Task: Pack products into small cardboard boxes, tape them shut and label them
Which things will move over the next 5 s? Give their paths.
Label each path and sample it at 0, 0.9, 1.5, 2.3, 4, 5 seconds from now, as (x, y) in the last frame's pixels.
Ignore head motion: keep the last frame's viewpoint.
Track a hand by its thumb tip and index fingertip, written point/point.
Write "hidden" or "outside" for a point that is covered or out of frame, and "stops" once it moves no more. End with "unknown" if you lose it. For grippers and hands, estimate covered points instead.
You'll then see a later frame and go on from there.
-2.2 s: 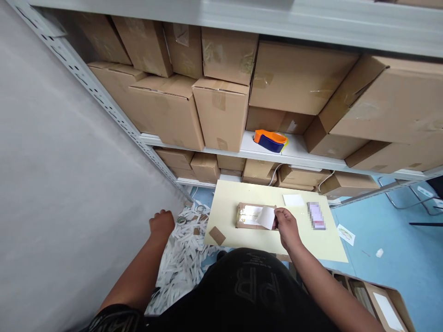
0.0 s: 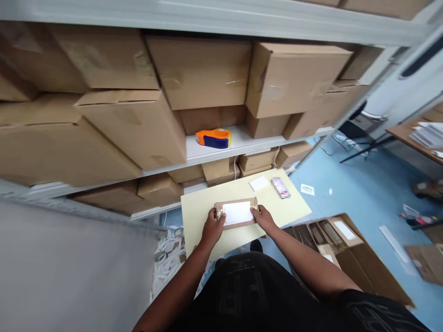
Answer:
small taped cardboard parcel: (236, 213) (380, 221) (389, 239) (392, 265) hidden hidden
white adhesive label: (237, 213) (379, 219) (388, 239) (391, 265) hidden hidden
left hand: (224, 213)/(219, 209) (360, 208)/(351, 196) (372, 222)/(369, 216) (340, 218)/(336, 218) outside unknown
right hand: (252, 207)/(254, 209) (414, 239)/(393, 239) (425, 266)/(404, 264) unknown

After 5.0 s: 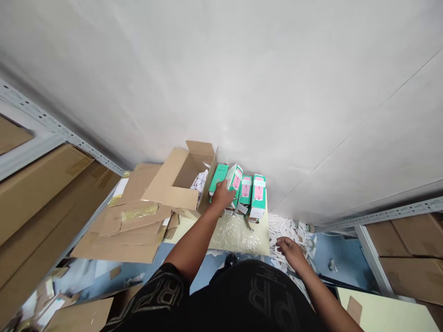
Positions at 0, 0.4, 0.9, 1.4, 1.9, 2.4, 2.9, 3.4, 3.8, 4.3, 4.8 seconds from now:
green and pink product box: (234, 182) (262, 196) (345, 275) outside outside outside outside outside outside outside outside
left hand: (233, 191)/(229, 181) (254, 202)/(254, 192) (339, 284)/(337, 269) outside outside outside outside outside outside outside outside
right hand: (278, 240)/(276, 243) (284, 224)/(278, 225) (366, 275)/(341, 258) outside outside outside outside outside outside outside outside

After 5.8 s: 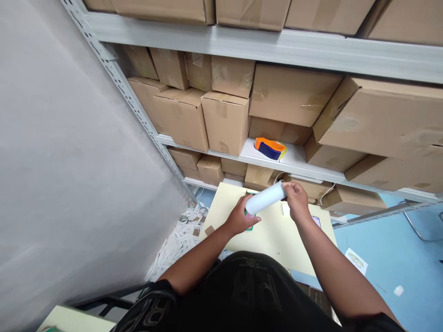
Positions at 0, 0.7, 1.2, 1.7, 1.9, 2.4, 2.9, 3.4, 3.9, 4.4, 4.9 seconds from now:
green and pink product box: (249, 212) (246, 201) (246, 201) (246, 201) (246, 201) (246, 201) (246, 201) (246, 201) (245, 202) (252, 204) (252, 212)
pale blue bottle: (266, 198) (265, 211) (265, 215) (266, 215) (266, 217) (264, 214) (261, 213) (274, 219) (286, 240) (286, 234) (266, 202)
left hand: (259, 220)/(252, 196) (256, 216)/(258, 214) (255, 218)/(260, 219) (258, 225)/(260, 217) (261, 230)/(261, 220) (259, 222)/(262, 217) (255, 220)/(260, 215) (262, 216)/(263, 223) (246, 184)/(242, 187) (247, 189)/(248, 194) (248, 209)/(247, 214)
right hand: (284, 184)/(284, 185) (275, 197)/(268, 195) (273, 204)/(268, 202) (268, 208)/(270, 201) (271, 207)/(266, 202) (270, 206)/(266, 203) (289, 196)/(277, 195) (286, 202)/(282, 200) (300, 228)/(301, 226) (299, 223)/(301, 221) (274, 194)/(281, 187)

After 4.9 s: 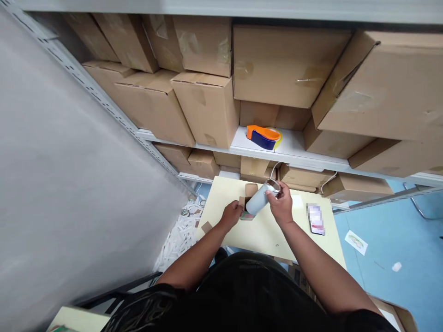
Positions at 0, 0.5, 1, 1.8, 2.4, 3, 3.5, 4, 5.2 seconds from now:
green and pink product box: (247, 208) (252, 210) (252, 213) (246, 211) (249, 212) (249, 212) (233, 192) (227, 181) (227, 180)
pale blue bottle: (260, 199) (254, 209) hidden hidden hidden hidden hidden hidden hidden
left hand: (242, 206)/(241, 211) (245, 211)/(245, 216) (248, 216)/(250, 213) (245, 214)/(249, 209) (247, 220)/(252, 215) (246, 222)/(244, 205) (232, 203)/(229, 188) (223, 193)/(221, 178) (213, 202)/(210, 194)
right hand: (268, 191)/(276, 182) (253, 214)/(257, 203) (255, 221)/(252, 211) (253, 219)/(253, 209) (254, 221)/(253, 221) (256, 224)/(257, 209) (236, 205)/(237, 192) (225, 195)/(230, 182) (239, 207)/(242, 200)

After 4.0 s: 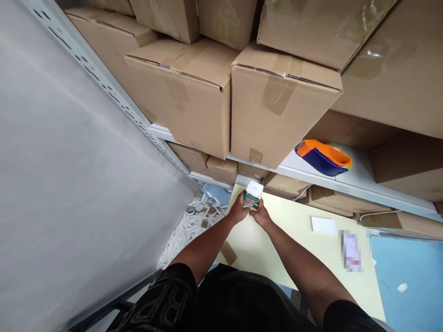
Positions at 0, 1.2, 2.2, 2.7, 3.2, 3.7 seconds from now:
orange and blue tape dispenser: (323, 158) (323, 158) (323, 158) (323, 157) (327, 230) hidden
left hand: (249, 210)/(247, 191) (236, 221)/(232, 208) outside outside (269, 318)/(270, 311) (266, 329)/(267, 319)
right hand: (250, 212)/(256, 196) (266, 229)/(268, 219) (315, 249)/(309, 236) (334, 169)/(335, 160) (344, 257)/(341, 244) unknown

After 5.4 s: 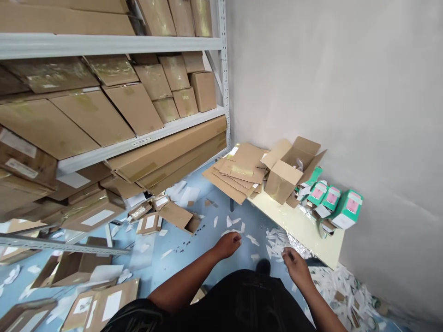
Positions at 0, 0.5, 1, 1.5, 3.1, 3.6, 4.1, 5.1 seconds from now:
foldable brown carton with old labels: (246, 161) (246, 161) (243, 157) (238, 140) outside outside outside outside
left hand: (240, 243)/(241, 242) (237, 196)/(237, 192) (233, 175)/(240, 170) (224, 148)/(229, 145) (370, 290)/(379, 294) outside outside outside
right hand: (283, 253)/(283, 252) (264, 204)/(263, 207) (253, 196)/(254, 200) (245, 202)/(246, 206) outside unknown

